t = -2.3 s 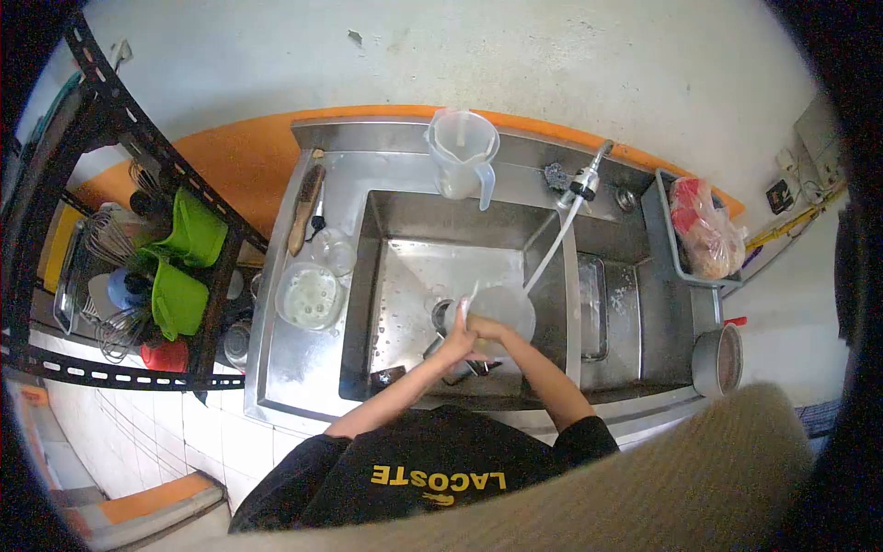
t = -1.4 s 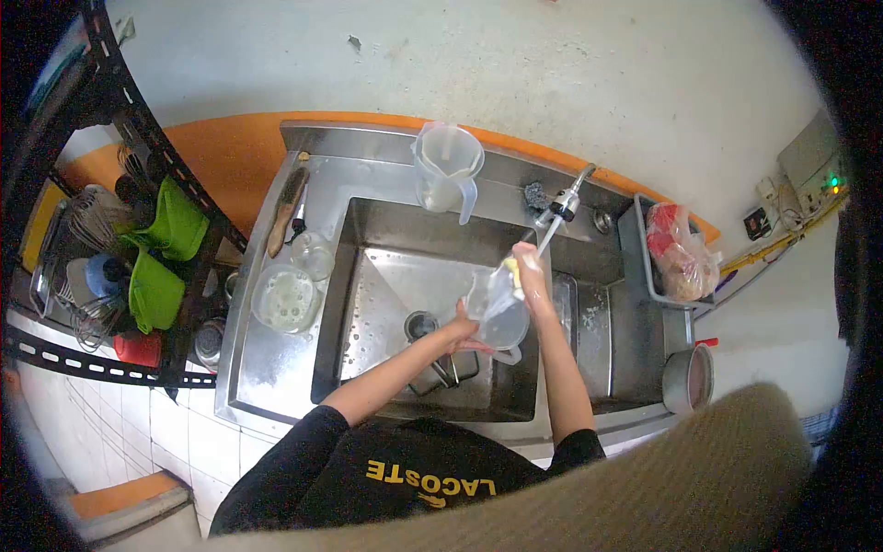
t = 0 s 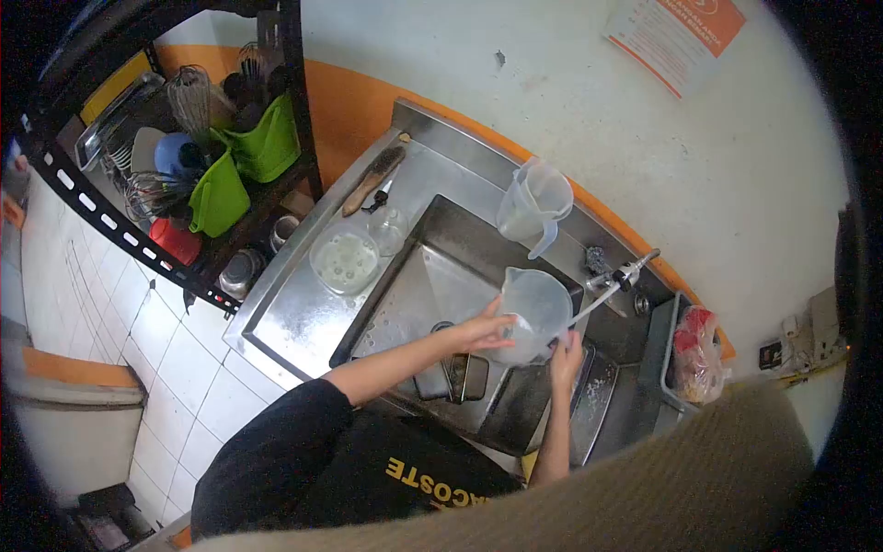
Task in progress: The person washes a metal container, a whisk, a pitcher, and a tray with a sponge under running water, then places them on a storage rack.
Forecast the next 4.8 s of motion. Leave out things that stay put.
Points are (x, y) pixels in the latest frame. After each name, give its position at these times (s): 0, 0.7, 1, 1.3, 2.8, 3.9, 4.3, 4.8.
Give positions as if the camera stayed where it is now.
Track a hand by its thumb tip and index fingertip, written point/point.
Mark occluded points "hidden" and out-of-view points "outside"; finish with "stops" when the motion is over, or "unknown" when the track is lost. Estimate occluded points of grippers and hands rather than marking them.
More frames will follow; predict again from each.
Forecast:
large translucent plastic pitcher: (530, 316) (532, 347) (538, 364) (539, 361) (535, 317) (514, 346) (474, 336) (511, 339)
left hand: (511, 323)/(504, 304) (406, 332)/(415, 333) (405, 325)/(415, 326) (388, 326)/(397, 327) unknown
right hand: (558, 338)/(559, 337) (569, 331)/(566, 336) (578, 334)/(573, 346) (590, 335)/(584, 352) (589, 337)/(578, 347) (463, 346)/(483, 349) (411, 348)/(429, 347) (547, 328)/(539, 333)

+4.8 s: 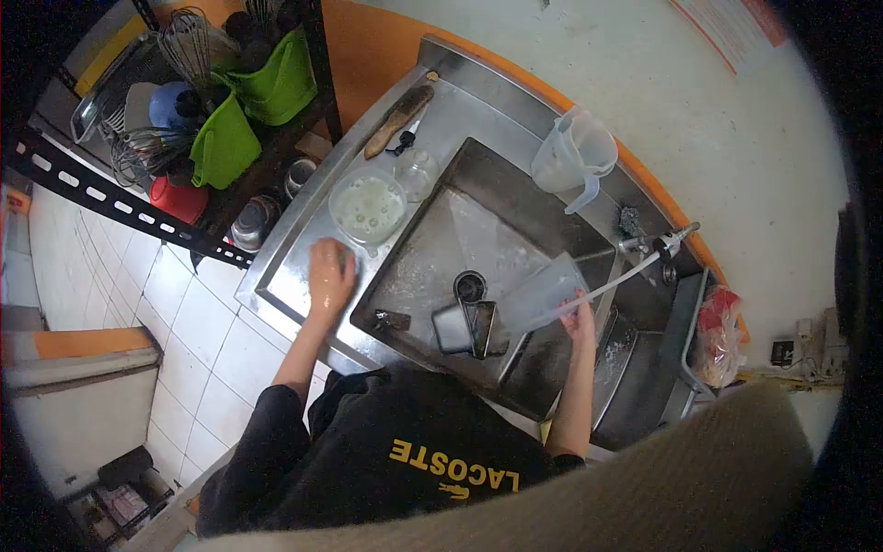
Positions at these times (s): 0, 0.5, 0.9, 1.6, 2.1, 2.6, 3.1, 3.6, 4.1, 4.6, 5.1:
large translucent plastic pitcher: (541, 297) (537, 293) (551, 319) (534, 319) (554, 336) (584, 284) (577, 301) (535, 266) (543, 316) (548, 301) (532, 300)
left hand: (357, 260)/(343, 243) (433, 333)/(432, 314) (431, 328)/(429, 322) (449, 370)/(462, 357) (440, 315)/(440, 311) (551, 270)/(544, 293) (555, 313)/(548, 285) (525, 295)/(503, 274) (527, 345)/(519, 325) (507, 324)/(497, 292) (482, 316)/(472, 297)
right hand: (579, 289)/(569, 294) (568, 299)/(562, 300) (590, 326)/(579, 326) (561, 323)/(554, 332) (599, 330)/(589, 340) (584, 316)/(582, 319) (547, 338)/(559, 336) (531, 312)/(536, 300) (546, 359)/(551, 345) (550, 345)/(553, 338) (532, 349)/(542, 337)

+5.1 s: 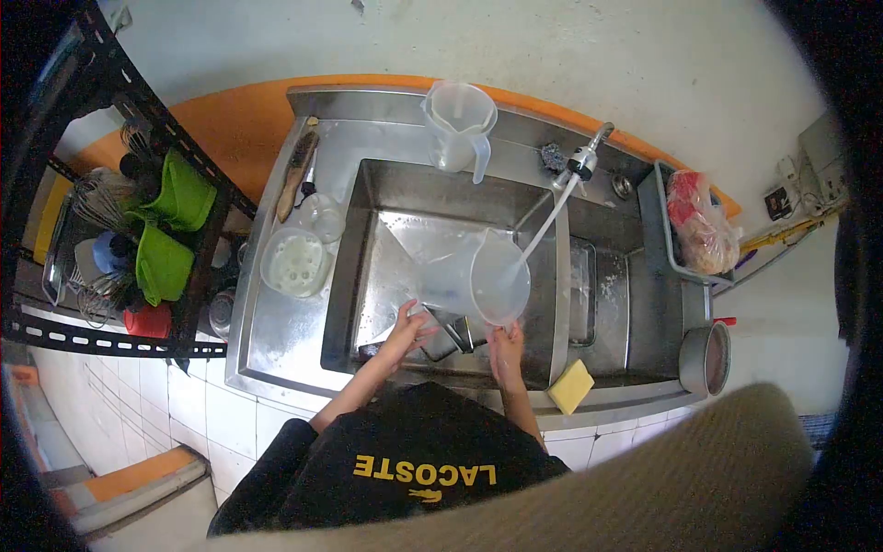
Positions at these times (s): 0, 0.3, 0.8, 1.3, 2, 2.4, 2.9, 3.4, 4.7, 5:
large translucent plastic pitcher: (476, 279) (487, 287) (502, 328) (477, 264) (467, 327) (501, 396) (513, 333) (284, 463) hidden hidden
left hand: (426, 315)/(416, 302) (429, 313)/(427, 304) (457, 298)/(464, 297) (422, 301)/(431, 301) (386, 318)/(397, 314) (457, 348)/(470, 348) (457, 400)/(463, 357) (290, 429)/(301, 397) (194, 550)/(193, 540) (152, 518)/(151, 508)
right hand: (496, 325)/(503, 309) (500, 328)/(504, 317) (520, 315)/(528, 319) (464, 210)/(479, 215) (426, 269)/(446, 263) (458, 398)/(477, 388) (507, 384)/(507, 364) (372, 466)/(364, 460) unknown

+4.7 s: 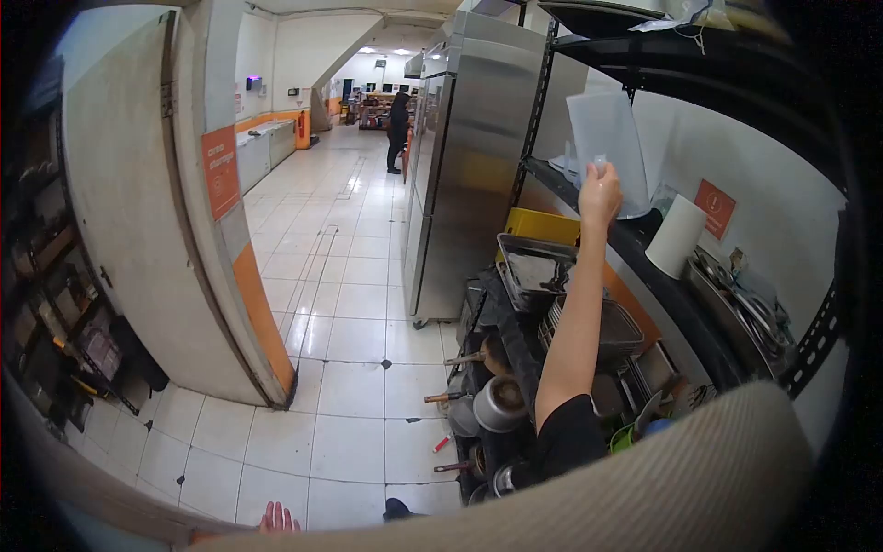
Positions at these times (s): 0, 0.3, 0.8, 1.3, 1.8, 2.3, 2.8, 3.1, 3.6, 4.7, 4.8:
large translucent plastic pitcher: (608, 152) (624, 165) (637, 176) (633, 175) (640, 178) (678, 227) hidden hidden hidden hidden hidden
left hand: (263, 507)/(270, 496) (293, 449)/(302, 441) (319, 425)/(328, 419) (318, 432)/(327, 426) (318, 442)/(327, 436) (382, 509)/(393, 505) outside outside outside outside outside
right hand: (591, 162)/(600, 170) (611, 168)/(619, 181) (640, 191)/(647, 195) (645, 194)/(653, 194) (595, 206)/(603, 199) (473, 526)/(466, 517) outside unknown

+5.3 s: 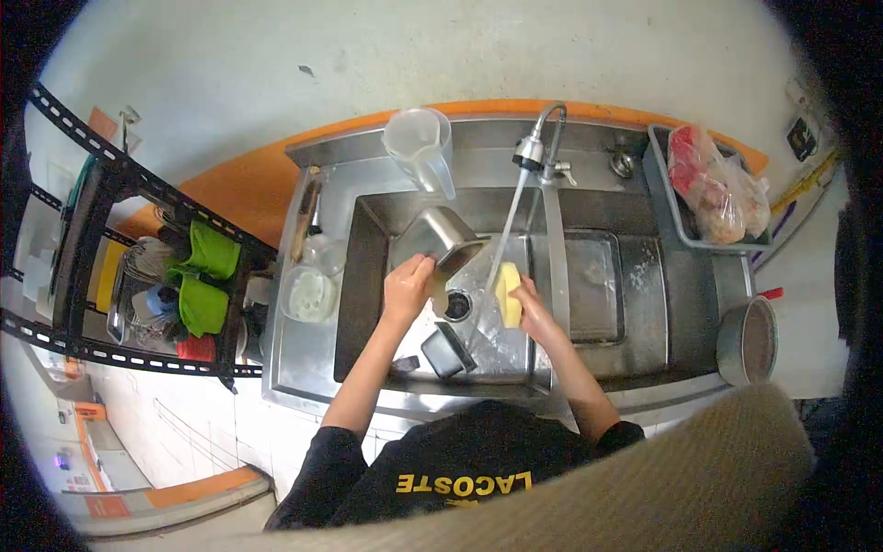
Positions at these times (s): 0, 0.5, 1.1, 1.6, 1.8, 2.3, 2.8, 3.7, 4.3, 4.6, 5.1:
yellow sponge: (509, 294) (475, 271) hidden hidden hidden (467, 325) hidden hidden (457, 301) (477, 288) (512, 265)
small rectangular steel container: (447, 241) (459, 261) (494, 265) (486, 274) (478, 274) (468, 301) (463, 289) (451, 290) (448, 289) (448, 297) (439, 294)
left hand: (429, 274)/(428, 272) (444, 262)/(442, 260) (475, 272)/(475, 266) (469, 281)/(466, 279) (461, 279)/(455, 279) (454, 296)/(455, 286) (458, 301)/(437, 281) (428, 295)/(441, 297) (424, 293)/(440, 293) (424, 300)/(440, 300) (416, 300)/(436, 301)
right hand: (515, 291)/(514, 276) (480, 284)/(483, 269) (485, 302)/(489, 297) (456, 311)/(455, 298) (455, 317)/(450, 306) (478, 335)/(468, 331) (469, 268)/(464, 272) (473, 321)/(470, 316) (465, 312)/(469, 308) (465, 329)/(469, 324) (503, 254)/(493, 264)

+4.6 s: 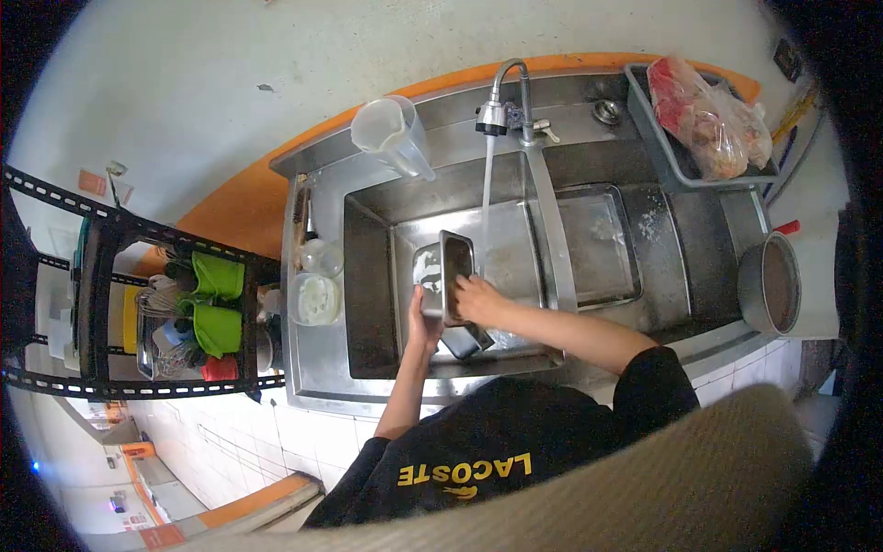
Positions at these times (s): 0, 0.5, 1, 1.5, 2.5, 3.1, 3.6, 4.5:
yellow sponge: (470, 265) (500, 237) hidden hidden (466, 289) (473, 296) (462, 289) (442, 275)
small rectangular steel container: (443, 279) (434, 278) (456, 284) (454, 293) (451, 298) (446, 290) (432, 291) (433, 273)
right hand: (465, 308)/(469, 302) (487, 227)/(482, 238) (445, 246)/(455, 251) (475, 304)/(477, 299) (476, 312)/(471, 300) (452, 302)/(453, 296) (474, 318)/(469, 314) (450, 280)/(444, 275)

